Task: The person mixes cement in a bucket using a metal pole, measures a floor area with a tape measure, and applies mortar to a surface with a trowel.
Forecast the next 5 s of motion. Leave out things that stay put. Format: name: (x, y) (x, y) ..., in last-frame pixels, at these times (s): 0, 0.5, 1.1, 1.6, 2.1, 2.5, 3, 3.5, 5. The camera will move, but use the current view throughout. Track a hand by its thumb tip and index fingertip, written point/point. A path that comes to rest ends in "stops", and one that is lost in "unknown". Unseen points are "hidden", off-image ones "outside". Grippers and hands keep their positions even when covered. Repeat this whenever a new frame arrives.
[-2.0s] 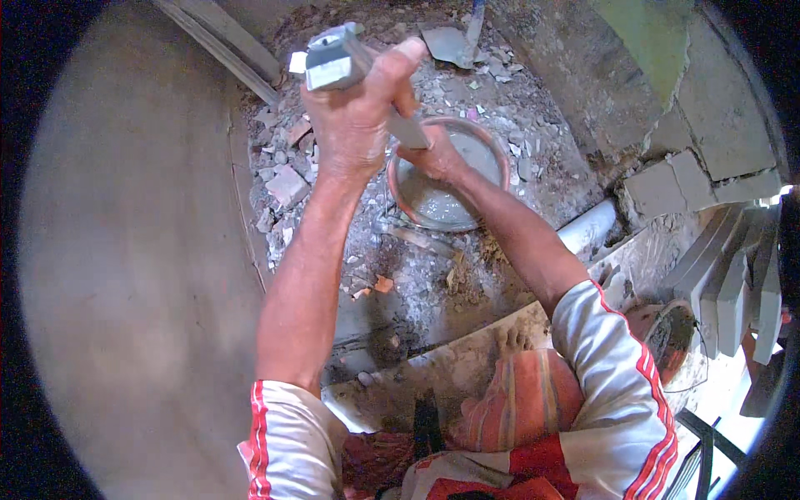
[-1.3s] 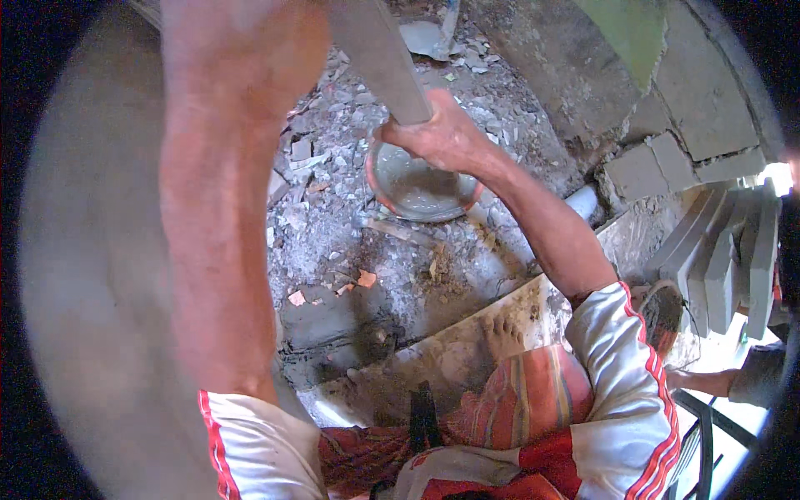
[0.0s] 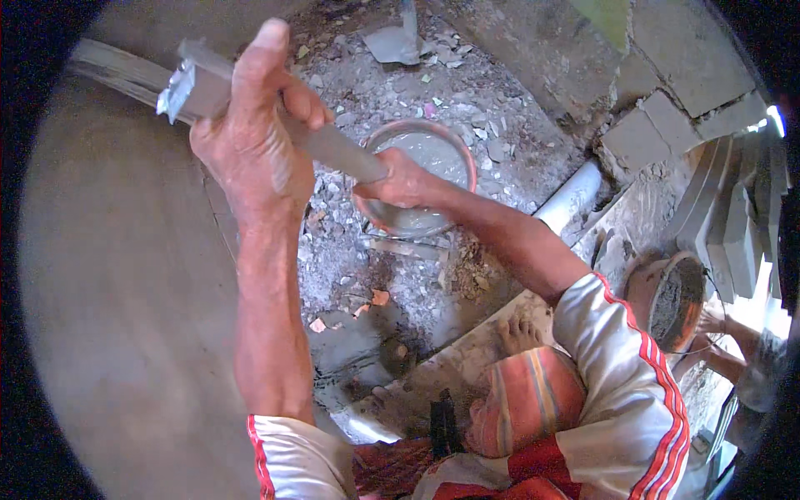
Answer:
long grey metal pole: (338, 150) (328, 116) (331, 127) (345, 86) (326, 125) (322, 89) (350, 120) (334, 136) (360, 110)
left hand: (279, 34)/(284, 72) outside/(281, 31) outside/(297, 11) outside outside/(277, 29) unknown
right hand: (359, 195)/(363, 184) (340, 154)/(347, 145) (346, 174)/(356, 168) (349, 132)/(357, 126) (339, 171)/(350, 166) (349, 153)/(362, 144) (356, 154)/(357, 145) (345, 182)/(355, 179) (363, 177)/(375, 172)

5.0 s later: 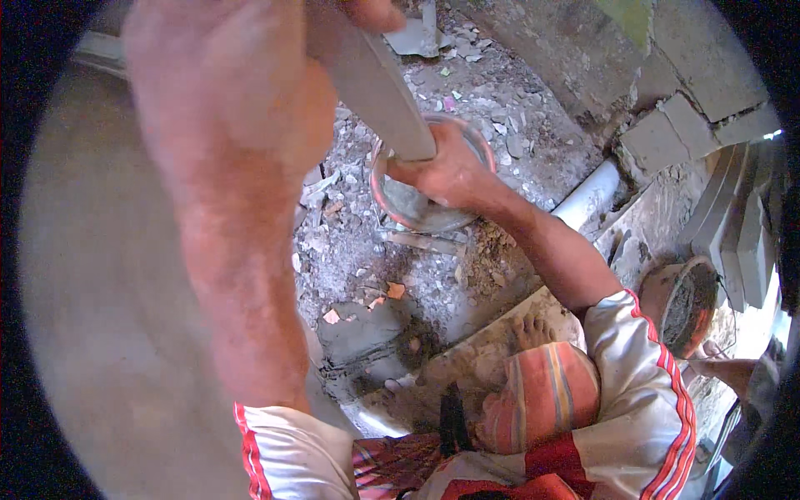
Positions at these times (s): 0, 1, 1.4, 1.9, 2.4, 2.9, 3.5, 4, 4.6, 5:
long grey metal pole: (385, 102) (345, 143) (324, 165) (352, 119) (341, 123) (302, 102) (342, 129) (336, 127) (360, 122) (367, 111)
right hand: (384, 170)/(396, 165) (360, 180)/(370, 174) (350, 198)/(351, 190) (360, 148)/(363, 139) (351, 155)/(355, 147) (345, 165)/(359, 156) (352, 159)/(356, 150) (362, 171)/(373, 173) (366, 158)/(370, 149) (380, 156)/(381, 147)

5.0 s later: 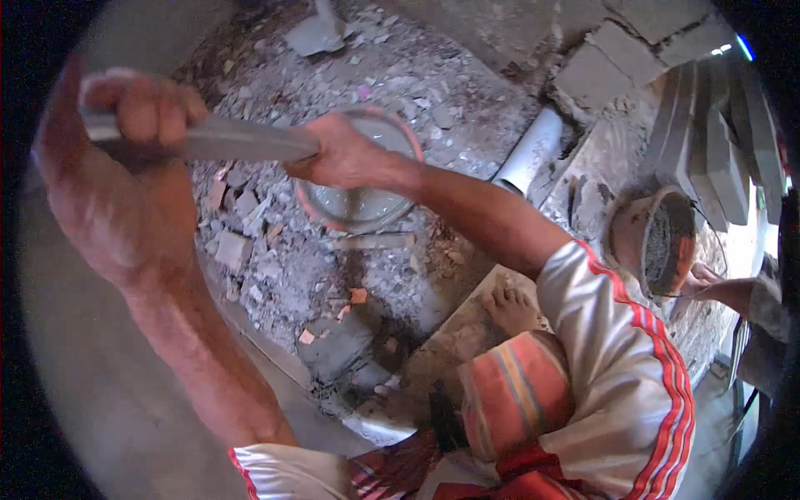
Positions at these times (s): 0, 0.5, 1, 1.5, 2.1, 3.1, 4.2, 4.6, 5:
long grey metal pole: (248, 141) (254, 168) (231, 129) (265, 153) (212, 164) (336, 104) (384, 113) (449, 128) (455, 120)
orange bucket of cement slurry: (359, 172) (359, 172) (359, 172) (359, 172) (359, 172) (359, 172) (379, 203) (399, 233) (399, 232)
left hand: (70, 101)/(115, 65) (140, 96)/(168, 119) (156, 70)/(153, 60) (141, 87)/(167, 110) (58, 121)/(95, 112) (299, 204)/(304, 211) (314, 196)/(328, 197) (359, 241)/(375, 241) (348, 267)/(362, 271)
right hand: (292, 173)/(292, 163) (285, 192)/(284, 182) (270, 160)/(274, 143) (299, 180)/(303, 175) (265, 198)/(275, 188) (321, 160)/(333, 148) (360, 171)/(370, 167) (402, 207)/(410, 197) (401, 207)/(413, 200)

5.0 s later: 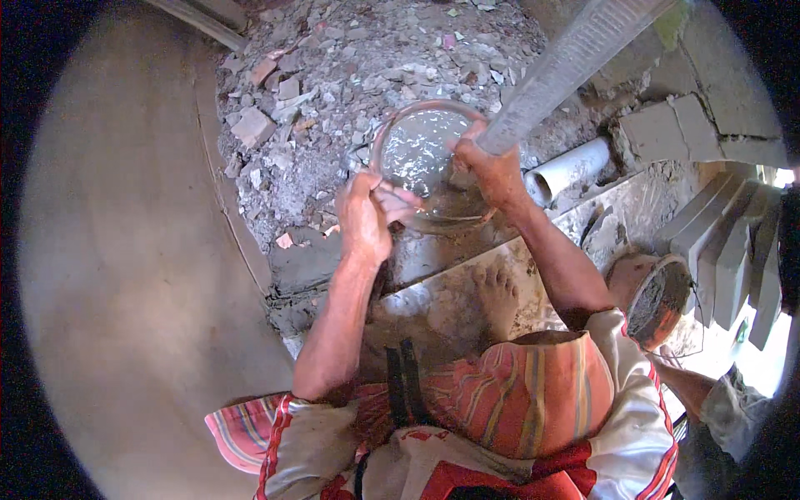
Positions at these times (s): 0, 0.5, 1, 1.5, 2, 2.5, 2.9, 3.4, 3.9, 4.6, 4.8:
long grey metal pole: (535, 95) (533, 56) (400, 60) (444, 53) (399, 101) (373, 116) (412, 92) (364, 84) (388, 117) (363, 113) (364, 124)
left hand: (372, 177)/(384, 187) (351, 200)/(354, 205) unknown
right hand: (451, 144)/(463, 144) (429, 106)/(456, 109) (379, 90)/(397, 92) (405, 95)/(416, 97) (376, 139)/(395, 138) (355, 151)/(371, 148) (394, 120)/(406, 114) (356, 134)/(373, 130) (382, 150)/(390, 145) (362, 148)/(371, 150) (373, 157)/(382, 162)

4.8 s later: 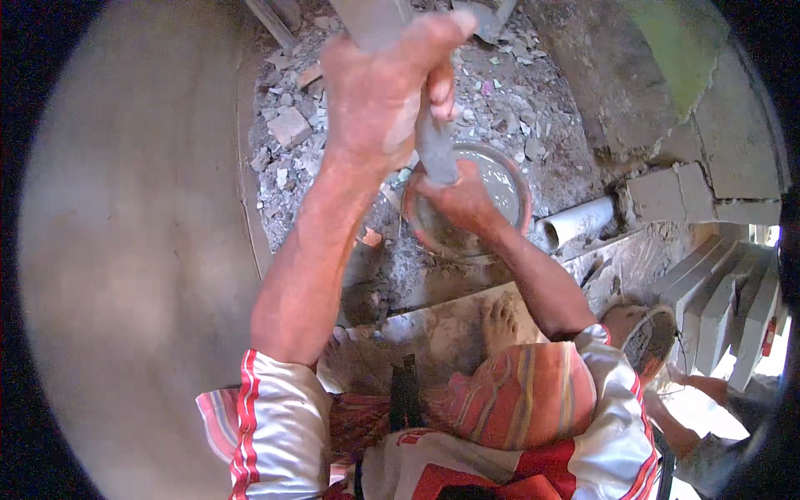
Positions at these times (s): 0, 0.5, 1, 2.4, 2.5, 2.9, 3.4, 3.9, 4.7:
long grey metal pole: (434, 147) (454, 136) (436, 98) (453, 145) (450, 143) (467, 108) (460, 150) (437, 82) (424, 129)
left hand: (469, 18)/(453, 54) (488, 37)/(466, 60) outside (496, 48)/(472, 76) (493, 32)/(467, 55) outside (490, 44)/(474, 75) unknown
right hand: (417, 180)/(423, 186) (425, 153)/(434, 154) (404, 153)/(419, 156) (420, 172)/(427, 169) (419, 181)/(425, 178) (437, 173)/(444, 178) (430, 175)/(434, 173) (408, 133)/(421, 134) (415, 181)/(427, 187)

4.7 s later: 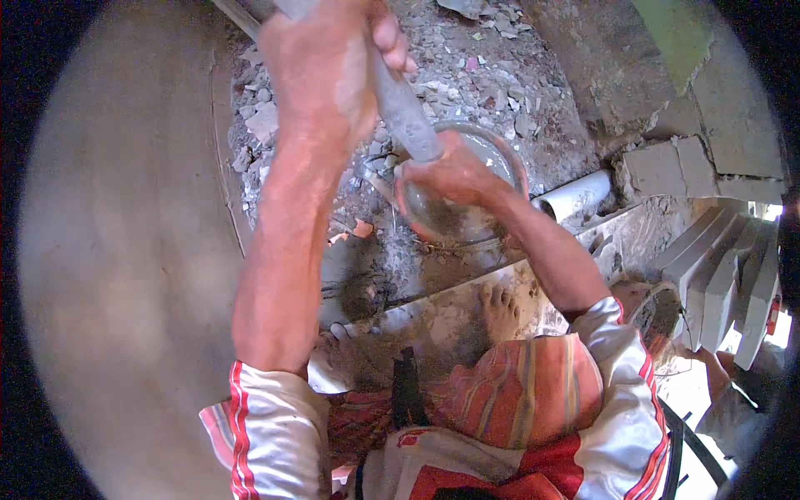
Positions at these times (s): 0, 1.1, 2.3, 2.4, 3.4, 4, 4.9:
long grey metal pole: (404, 115) (421, 104) (435, 130) (436, 134) (440, 125) (473, 107) (478, 88)
left hand: outside outside outside/(443, 38) outside/(441, 33) (494, 6)/(473, 33) outside outside
right hand: (401, 171)/(415, 175) (390, 152)/(401, 151) (413, 172)/(418, 171) (412, 173)/(418, 173) (404, 162)/(413, 159) (438, 138)/(445, 136) (429, 124)/(440, 124)

